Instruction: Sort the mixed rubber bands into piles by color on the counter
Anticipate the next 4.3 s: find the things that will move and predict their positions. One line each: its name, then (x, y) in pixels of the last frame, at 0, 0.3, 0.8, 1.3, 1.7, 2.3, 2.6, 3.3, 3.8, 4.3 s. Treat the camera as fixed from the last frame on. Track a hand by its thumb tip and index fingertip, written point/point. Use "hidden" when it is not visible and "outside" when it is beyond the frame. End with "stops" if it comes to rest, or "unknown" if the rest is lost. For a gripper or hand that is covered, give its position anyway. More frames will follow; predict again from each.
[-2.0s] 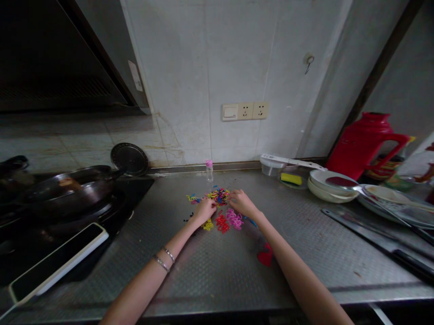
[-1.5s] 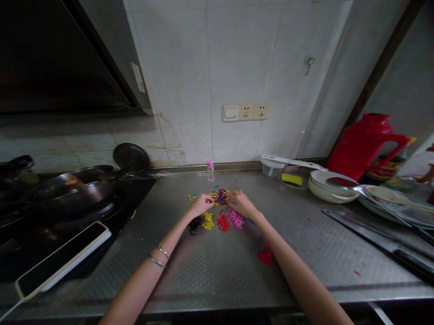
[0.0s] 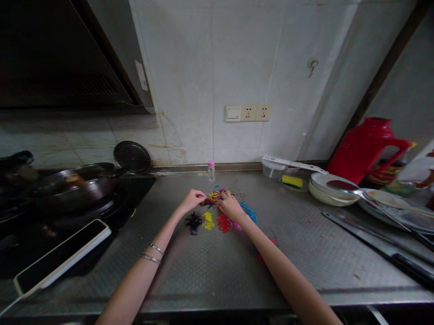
red rubber band: hidden hidden hidden hidden (208, 200) (210, 201) (222, 211) hidden hidden hidden
left hand: (207, 197)/(208, 199) (206, 198)/(207, 201) (209, 204)/(211, 202) (213, 206)/(215, 206) (211, 202)/(212, 202) (212, 202)/(213, 203) (221, 211)/(221, 212) (215, 204)/(217, 203) (208, 199)/(209, 199) (209, 207)/(207, 208)
right hand: (218, 205)/(217, 204) (221, 204)/(221, 203) (220, 204)/(218, 202) (217, 204)/(215, 202) (219, 204)/(216, 203) (223, 203)/(220, 204) (233, 200)/(231, 199) (228, 204)/(226, 204) (229, 200)/(227, 200) (226, 208)/(223, 208)

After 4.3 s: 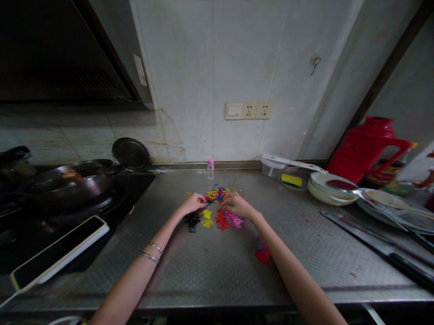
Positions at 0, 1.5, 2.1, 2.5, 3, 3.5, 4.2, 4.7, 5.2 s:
blue rubber band: (207, 203) (243, 202) hidden hidden hidden hidden hidden hidden hidden
black rubber band: hidden hidden (232, 194) (232, 194) (231, 193) (234, 193) (191, 215) hidden hidden
left hand: (208, 205)/(206, 206) (242, 204)/(242, 203) (208, 191)/(207, 194) (189, 187)/(190, 190) (185, 187)/(186, 189) (185, 187)/(186, 189) (187, 187)/(188, 191) (190, 194)/(191, 194) (188, 197)/(190, 195)
right hand: (225, 206)/(221, 206) (245, 190)/(243, 189) (243, 192)/(240, 191) (238, 197)/(236, 195) (233, 196)/(232, 193) (235, 192)/(234, 194) (193, 217)/(191, 216) (232, 192)/(228, 190) (243, 196)/(239, 195)

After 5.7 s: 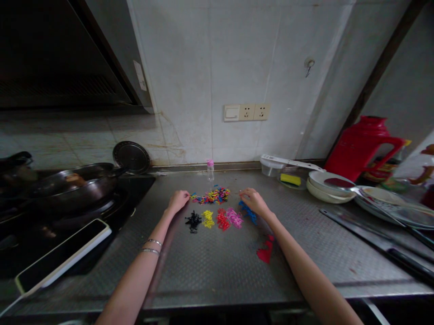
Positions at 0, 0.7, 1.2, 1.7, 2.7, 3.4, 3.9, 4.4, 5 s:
left hand: (189, 197)/(190, 197) (204, 209)/(206, 210) (203, 199)/(203, 201) (198, 202)/(199, 205) (209, 200)/(210, 200) (220, 201)/(220, 203) (218, 195)/(218, 197) (220, 209)/(222, 213) (204, 196)/(205, 197)
right hand: (243, 197)/(239, 196) (240, 199)/(237, 199) (225, 201)/(223, 201) (224, 199)/(223, 201) (225, 202)/(222, 202) (231, 200)/(228, 199) (232, 200)/(229, 200) (229, 211)/(225, 213) (231, 209)/(228, 211)

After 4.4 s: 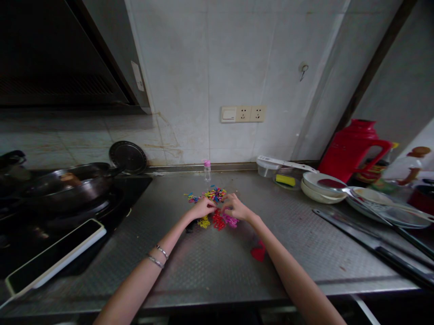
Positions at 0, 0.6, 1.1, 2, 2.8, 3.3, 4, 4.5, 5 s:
red rubber band: hidden hidden hidden (195, 203) (195, 200) (219, 206) hidden hidden hidden
left hand: (216, 210)/(217, 213) (200, 196)/(201, 198) (192, 196)/(194, 198) (195, 205)/(196, 205) (195, 200)/(197, 201) (218, 206)/(220, 208) (194, 197)/(195, 200) (190, 198)/(192, 200) (187, 196)/(189, 198)
right hand: (225, 212)/(221, 213) (226, 209)/(224, 211) (220, 203)/(219, 204) (222, 204)/(221, 206) (230, 199)/(227, 199) (232, 198)/(230, 198) (231, 200)/(229, 200) (224, 203)/(222, 200) (224, 201)/(223, 201)

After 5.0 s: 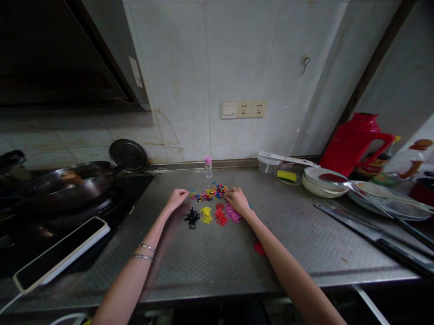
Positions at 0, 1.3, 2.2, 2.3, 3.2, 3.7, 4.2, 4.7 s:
red rubber band: hidden hidden (192, 197) (193, 197) (206, 199) (214, 207) (216, 208) hidden
left hand: (189, 193)/(191, 195) (187, 193)/(189, 194) (191, 199)/(192, 198) (192, 199)/(192, 198) (205, 200)/(205, 202) (212, 209)/(214, 211) (215, 209)/(216, 209) (201, 196)/(202, 197)
right hand: (226, 197)/(225, 197) (213, 201)/(211, 201) (207, 204)/(204, 201) (211, 200)/(207, 197) (227, 194)/(224, 192) (228, 196)/(225, 194) (230, 193)/(229, 191) (225, 196)/(225, 194)

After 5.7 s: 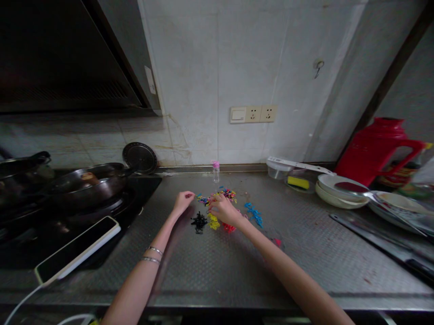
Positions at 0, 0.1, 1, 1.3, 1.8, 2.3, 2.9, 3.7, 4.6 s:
yellow rubber band: hidden hidden hidden hidden hidden (209, 201) (208, 202) (213, 211) hidden
left hand: (194, 196)/(196, 196) (194, 196)/(196, 196) (197, 198)/(199, 196) (208, 199)/(210, 199) (209, 201)/(210, 203) (209, 203)/(210, 204) (206, 205)/(207, 207) (212, 213)/(213, 215) (202, 202)/(204, 203)
right hand: (210, 211)/(209, 210) (204, 214)/(203, 213) (235, 177)/(231, 177) (241, 182)/(236, 182) (239, 187)/(234, 187) (244, 199)/(240, 201) (245, 202)/(242, 204) (239, 203)/(238, 205) (229, 202)/(227, 204)

